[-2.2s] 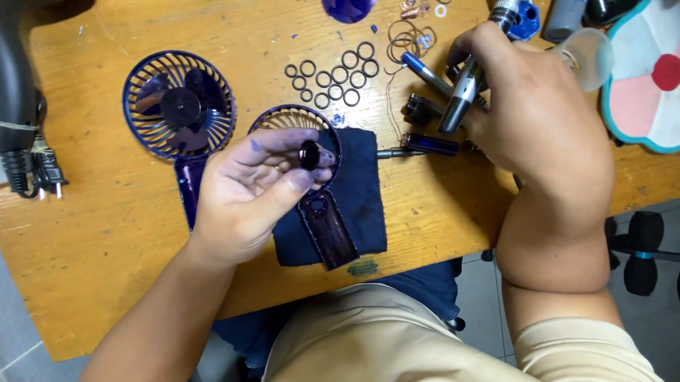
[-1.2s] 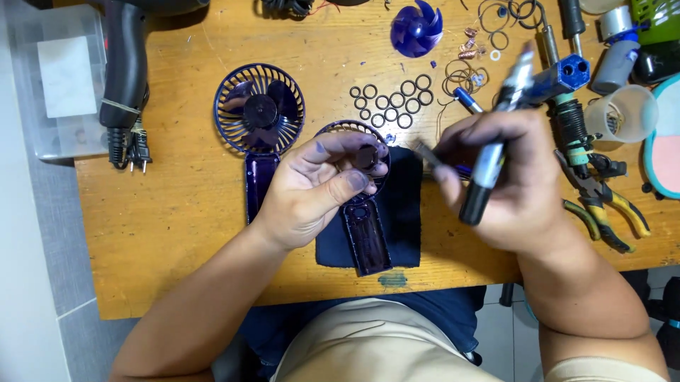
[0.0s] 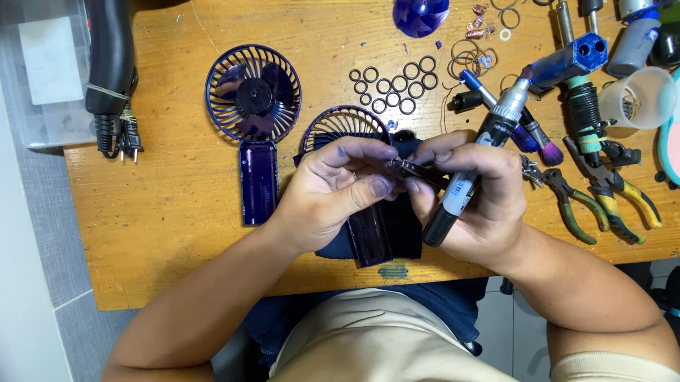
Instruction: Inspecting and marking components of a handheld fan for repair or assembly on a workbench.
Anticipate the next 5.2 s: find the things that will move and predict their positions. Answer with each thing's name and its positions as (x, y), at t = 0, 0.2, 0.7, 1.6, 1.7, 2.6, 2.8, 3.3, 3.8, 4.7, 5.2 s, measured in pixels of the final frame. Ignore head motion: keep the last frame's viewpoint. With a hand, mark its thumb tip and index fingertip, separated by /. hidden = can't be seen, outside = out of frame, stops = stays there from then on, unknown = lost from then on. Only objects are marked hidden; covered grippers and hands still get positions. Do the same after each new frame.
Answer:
black and grey marker pen: (478, 159) (486, 155) (451, 163) (581, 61) (530, 54) (560, 67) (515, 109) (469, 133) (460, 141) (458, 136) (463, 135)
small round dark purple cap: (429, 120) (448, 103) (501, 53) (501, 53) (501, 53) (503, 50) (439, 137) (413, 151) (404, 160) (407, 157) (407, 154)
small metal gripping tool: (419, 171) (417, 164) (387, 165) (350, 167) (351, 168) (354, 154) (367, 164) (378, 182) (373, 187) (375, 178) (376, 176)
left hand: (383, 187)/(390, 155) (373, 176)/(375, 152) (373, 166)/(386, 151) (349, 150)/(372, 157) (350, 151)/(373, 159) (363, 165)/(380, 153) (375, 173)/(395, 146) (390, 190)/(393, 164) (391, 189)/(391, 163) (391, 183)/(391, 164) (392, 181)/(393, 158)
right hand: (413, 188)/(449, 165) (421, 185)/(457, 162) (388, 194)/(414, 166) (563, 63)/(579, 25) (551, 71)/(527, 34) (509, 67)/(528, 30) (458, 154)/(496, 89) (426, 164)/(457, 108) (419, 177)/(451, 124) (421, 170)/(450, 118) (419, 167)/(453, 119)

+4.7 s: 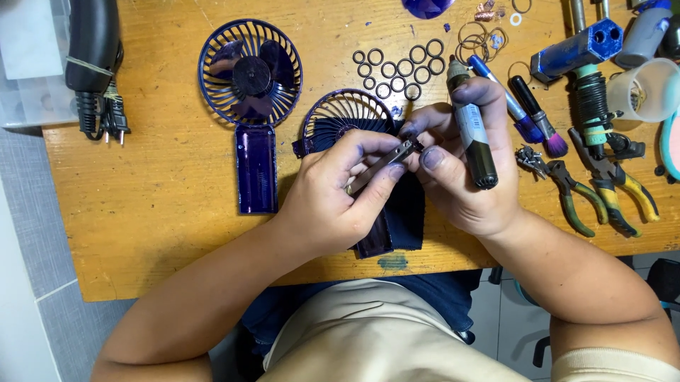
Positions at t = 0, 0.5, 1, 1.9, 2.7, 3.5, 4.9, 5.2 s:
black and grey marker pen: (471, 122) (475, 121) (475, 126) (505, 147) (495, 153) (494, 154) (492, 164) (491, 165)
small round dark purple cap: (414, 143) (415, 140) (408, 144) (416, 162) (411, 164) (412, 165) (408, 171) (407, 172)
right hand: (430, 157)/(462, 103) (428, 154)/(465, 104) (421, 161)/(462, 112) (426, 187)/(484, 153) (419, 192)/(469, 163) (423, 197)/(462, 168) (412, 206)/(456, 172) (413, 205)/(457, 168)

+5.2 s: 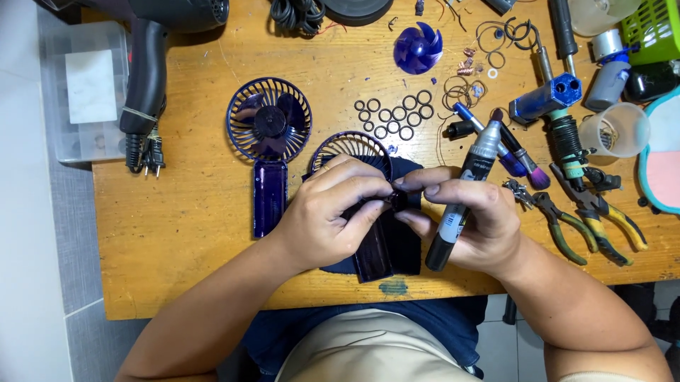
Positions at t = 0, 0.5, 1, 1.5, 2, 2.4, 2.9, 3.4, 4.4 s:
black and grey marker pen: (465, 193) (477, 190) (504, 229) (490, 232) (496, 229) (488, 223) (493, 228) (499, 228) (490, 230)
small round dark purple cap: (397, 199) (393, 197) (386, 186) stops
small metal gripping tool: (378, 198) (378, 195) (370, 186) (374, 185) (374, 186) (376, 187) stops
left hand: (383, 198)/(389, 191) (380, 196)/(386, 189) (368, 181)/(379, 178) stops
right hand: (403, 228)/(436, 196) (416, 225)/(453, 194) (467, 240)/(450, 188) (455, 239)/(438, 198) (457, 239)/(437, 193) (452, 231)/(437, 187) (454, 237)/(433, 195) (458, 237)/(438, 197) (444, 234)/(438, 192)

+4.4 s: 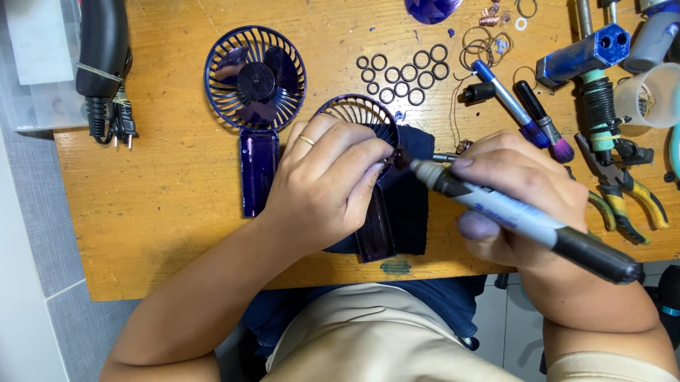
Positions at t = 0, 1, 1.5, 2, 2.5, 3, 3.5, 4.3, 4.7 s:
black and grey marker pen: (521, 219) (531, 198) (535, 193) (473, 238) (479, 234) (519, 211) (534, 213) (542, 210) (547, 222)
left hand: (375, 158)/(385, 152) (376, 163)/(385, 153) (373, 158)/(384, 152) (378, 157)/(377, 152) (372, 154)/(377, 154) (379, 158)/(383, 158) (377, 158)/(382, 156) (383, 170)/(388, 157) (383, 170)/(391, 161)
right hand: (465, 223)/(458, 170) (484, 210)/(465, 155) (487, 202)/(466, 150) (421, 222)/(433, 180) (430, 218)/(437, 177) (463, 216)/(455, 167) (477, 217)/(467, 165) (476, 214)/(480, 171) (479, 212)/(481, 177)

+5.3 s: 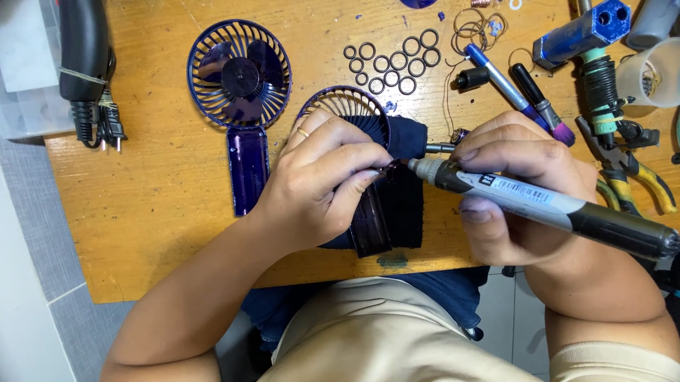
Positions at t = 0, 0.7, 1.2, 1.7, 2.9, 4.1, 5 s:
black and grey marker pen: (540, 204) (536, 178) (510, 207) (501, 210) (430, 224) (523, 165) (530, 166)
small round dark purple cap: (395, 170) (397, 173) (399, 167) (398, 164) (380, 140) (392, 157) (392, 160)
small metal gripping tool: (380, 171) (384, 176) (386, 168) (387, 165) (371, 147) (376, 164) (378, 168)
left hand: (374, 162)/(384, 160) (379, 167)/(390, 166) (375, 158)/(384, 159) (363, 154)/(381, 157) (360, 145)/(360, 147) (373, 162)/(377, 153) (372, 162)/(380, 161)
right hand: (468, 197)/(473, 161) (481, 184)/(470, 150) (465, 206)/(439, 178) (458, 205)/(430, 185) (392, 208)/(409, 173) (480, 174)/(478, 138) (486, 169)/(482, 136)

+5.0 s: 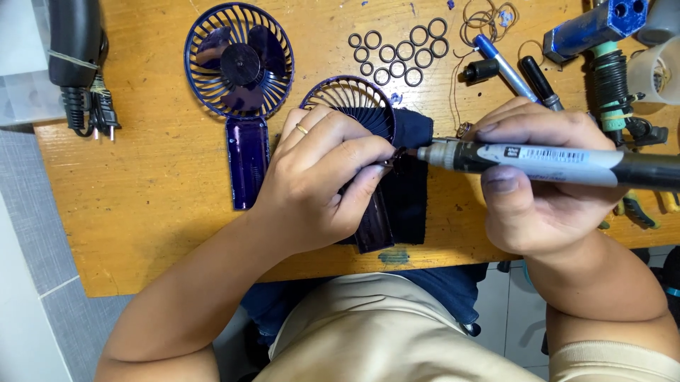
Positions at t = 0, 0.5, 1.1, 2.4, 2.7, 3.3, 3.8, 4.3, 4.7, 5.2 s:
black and grey marker pen: (547, 163) (605, 195) (458, 175) (400, 225) stops
small round dark purple cap: (399, 155) (398, 161) (338, 220) (350, 243) (359, 232) hidden hidden hidden hidden hidden
small metal gripping tool: (385, 163) (379, 164) (329, 230) (342, 251) (352, 242) hidden hidden hidden hidden hidden
purple fan grille housing half without blades: (359, 163) (359, 163) (359, 163) (348, 180) (360, 166) (328, 231) (332, 241) (327, 239) (322, 237) (322, 229)
left hand: (378, 157)/(386, 155) (379, 166)/(386, 152) (331, 238)/(329, 238) (351, 263)/(347, 250) (356, 252)/(355, 239) (365, 246)/(361, 235) (361, 235)/(347, 215) (351, 230)/(343, 211) (351, 237)/(348, 217) (353, 240)/(349, 240)
right hand: (497, 166)/(493, 131) (496, 190)/(484, 149) (466, 189)/(420, 147) (424, 214)/(408, 204) (422, 221)/(414, 223) (398, 250)/(389, 265) (403, 261)/(401, 273) (396, 266)/(389, 273) (388, 268)/(377, 272) (391, 259)/(369, 267)

